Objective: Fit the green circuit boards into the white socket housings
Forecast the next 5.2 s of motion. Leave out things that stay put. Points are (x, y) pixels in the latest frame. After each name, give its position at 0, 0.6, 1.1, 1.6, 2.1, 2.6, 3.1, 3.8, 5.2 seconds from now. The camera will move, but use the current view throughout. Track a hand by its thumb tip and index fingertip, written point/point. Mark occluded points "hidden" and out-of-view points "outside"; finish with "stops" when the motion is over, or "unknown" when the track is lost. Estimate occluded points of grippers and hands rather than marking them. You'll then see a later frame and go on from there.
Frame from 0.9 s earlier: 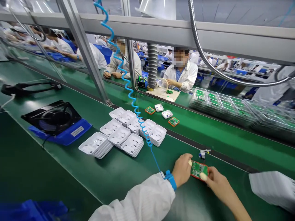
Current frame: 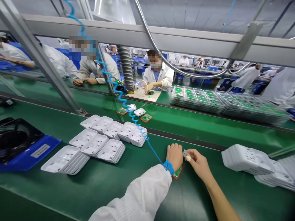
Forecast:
small circuit module with white plastic piece: (185, 154) (180, 163) (180, 164) (180, 166) (179, 165) (171, 157) (168, 158) (169, 159) hidden
white socket housing: (139, 133) (139, 133) (139, 133) (139, 133) (139, 133) (139, 133) (140, 131) (145, 134) (172, 161)
left hand: (181, 153)/(181, 152) (177, 164)/(176, 161) (175, 164)/(177, 162) (174, 164)/(176, 164) (175, 160)/(177, 161) (169, 169)/(168, 169) (134, 129)/(133, 127) (138, 130)/(139, 129) (168, 154)/(170, 154)
right hand: (188, 156)/(186, 154) (184, 162)/(180, 160) (183, 162)/(180, 163) (184, 163)/(180, 165) (181, 161)/(178, 163) (176, 157)/(178, 159) (175, 157)/(174, 156) (176, 158)/(174, 158) (174, 163)/(172, 164)

